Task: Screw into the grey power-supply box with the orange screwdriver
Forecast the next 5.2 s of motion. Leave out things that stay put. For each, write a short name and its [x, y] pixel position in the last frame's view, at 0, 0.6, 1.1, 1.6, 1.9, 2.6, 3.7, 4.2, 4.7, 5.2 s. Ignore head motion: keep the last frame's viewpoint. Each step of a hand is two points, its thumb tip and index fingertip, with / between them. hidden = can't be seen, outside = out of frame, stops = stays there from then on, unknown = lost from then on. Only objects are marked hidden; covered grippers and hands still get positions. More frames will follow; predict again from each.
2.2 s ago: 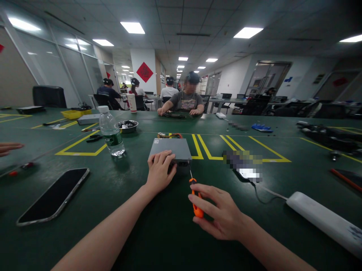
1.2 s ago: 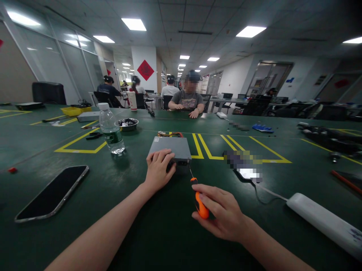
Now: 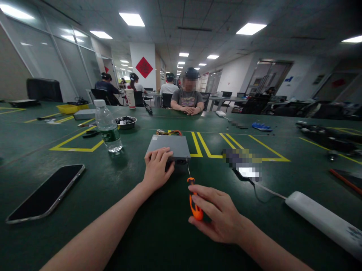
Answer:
right hand: [195, 217]/[191, 200] [193, 220]/[193, 201] [192, 225]/[193, 201] [193, 224]/[191, 200] [193, 221]/[190, 202] [192, 224]/[193, 201] [194, 218]/[187, 199] [195, 218]/[187, 201] [193, 220]/[186, 201] [191, 220]/[187, 201]

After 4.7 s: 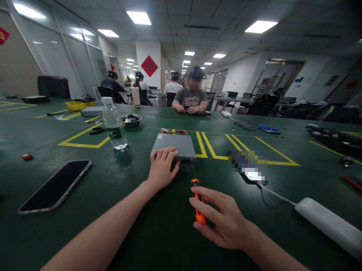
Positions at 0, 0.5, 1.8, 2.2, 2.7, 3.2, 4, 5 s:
right hand: [199, 221]/[192, 202] [198, 221]/[193, 202] [189, 226]/[189, 203] [187, 226]/[186, 202] [179, 232]/[182, 204] [181, 228]/[182, 205] [182, 224]/[179, 209] [182, 224]/[182, 210]

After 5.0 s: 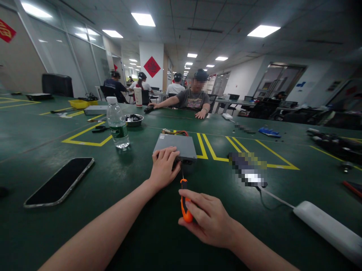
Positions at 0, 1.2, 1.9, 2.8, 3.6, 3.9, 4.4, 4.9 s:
right hand: [183, 222]/[183, 208] [184, 224]/[179, 202] [182, 223]/[183, 208] [182, 223]/[182, 207] [180, 224]/[173, 208] [180, 226]/[181, 206] [184, 224]/[181, 202] [193, 215]/[193, 200]

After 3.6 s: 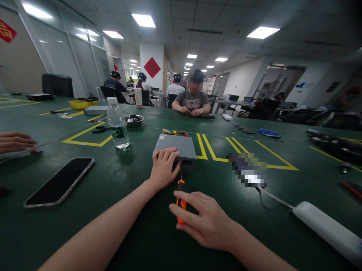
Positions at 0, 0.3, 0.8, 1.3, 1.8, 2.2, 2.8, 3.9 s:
right hand: [180, 223]/[173, 208] [180, 225]/[180, 206] [183, 224]/[180, 202] [192, 215]/[192, 200] [206, 206]/[206, 197] [205, 206]/[205, 196] [208, 207]/[208, 197] [205, 213]/[196, 197]

